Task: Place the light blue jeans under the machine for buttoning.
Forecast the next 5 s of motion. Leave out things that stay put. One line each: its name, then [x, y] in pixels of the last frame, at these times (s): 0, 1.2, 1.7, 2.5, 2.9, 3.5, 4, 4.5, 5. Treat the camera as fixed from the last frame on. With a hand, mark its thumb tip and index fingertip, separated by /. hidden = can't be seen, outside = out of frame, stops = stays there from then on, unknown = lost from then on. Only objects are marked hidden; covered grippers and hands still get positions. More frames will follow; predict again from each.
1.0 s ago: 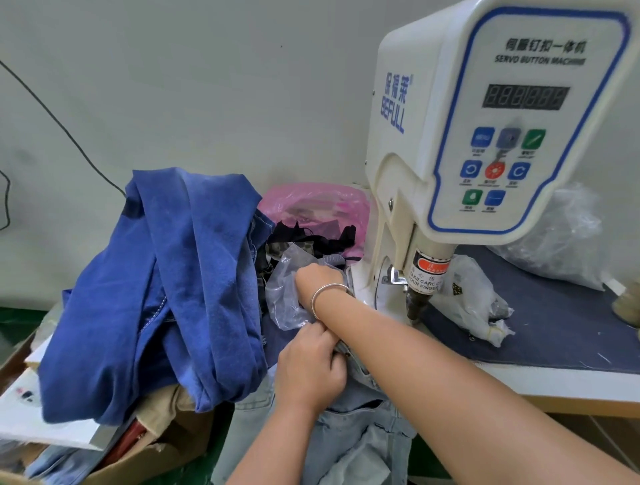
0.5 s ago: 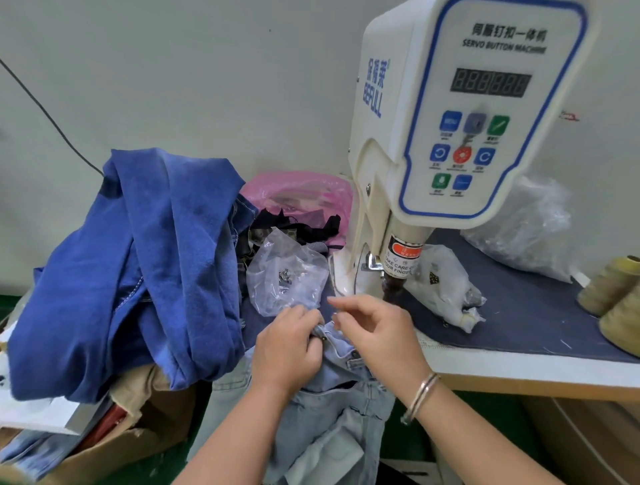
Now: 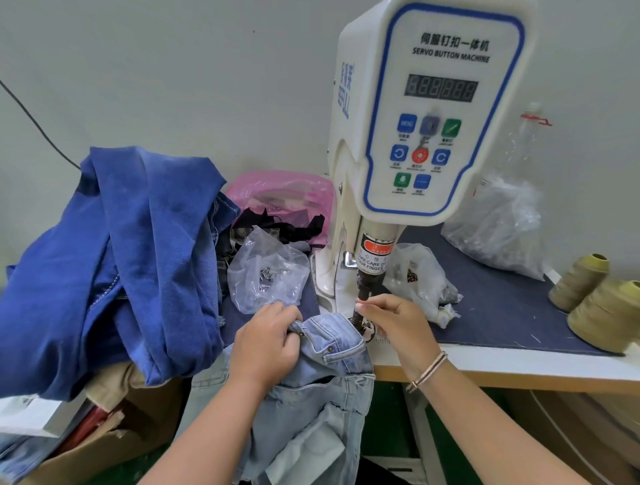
light blue denim shorts: [300, 405] [269, 388] [248, 316] [295, 405] [333, 376] [341, 403] [352, 394] [345, 390] [348, 394]
left hand: [287, 335]/[294, 326] [233, 262]/[259, 221] [372, 345]/[325, 358] [321, 317]/[338, 311] [337, 287]/[349, 284] [293, 335]/[322, 290] [348, 333]/[335, 333] [346, 325]/[337, 323] [340, 334]/[334, 326]
right hand: [355, 305]/[355, 304] [315, 285]/[313, 295] [271, 182]/[272, 181] [354, 303]/[334, 320] [372, 372]/[367, 363] [385, 348]/[386, 365] [373, 311]/[361, 311] [374, 307]/[380, 304] [375, 309]/[382, 310]

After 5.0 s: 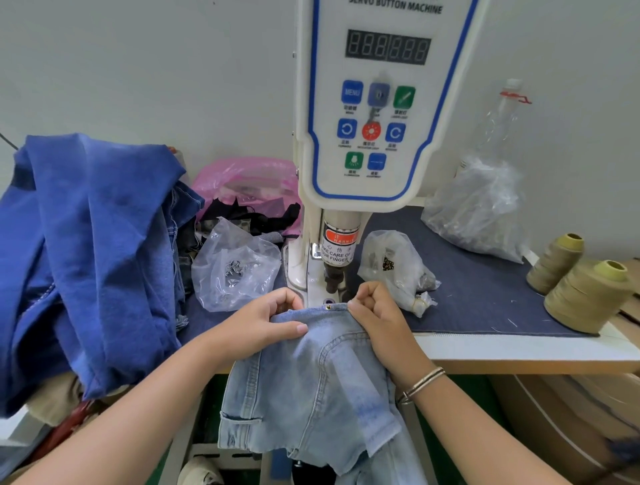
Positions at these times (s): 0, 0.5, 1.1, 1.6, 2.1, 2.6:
light blue denim shorts: [318, 392] [317, 395] [267, 384] [121, 408] [154, 308] [20, 171]
left hand: [309, 329]/[304, 321] [292, 315]/[303, 305] [192, 233]/[194, 198] [116, 242]/[154, 220] [56, 155]/[116, 124] outside
right hand: [347, 301]/[353, 302] [338, 331]/[339, 324] [328, 250]/[312, 257] [180, 202]/[163, 164] [230, 253]/[203, 235] [117, 111]/[127, 83]

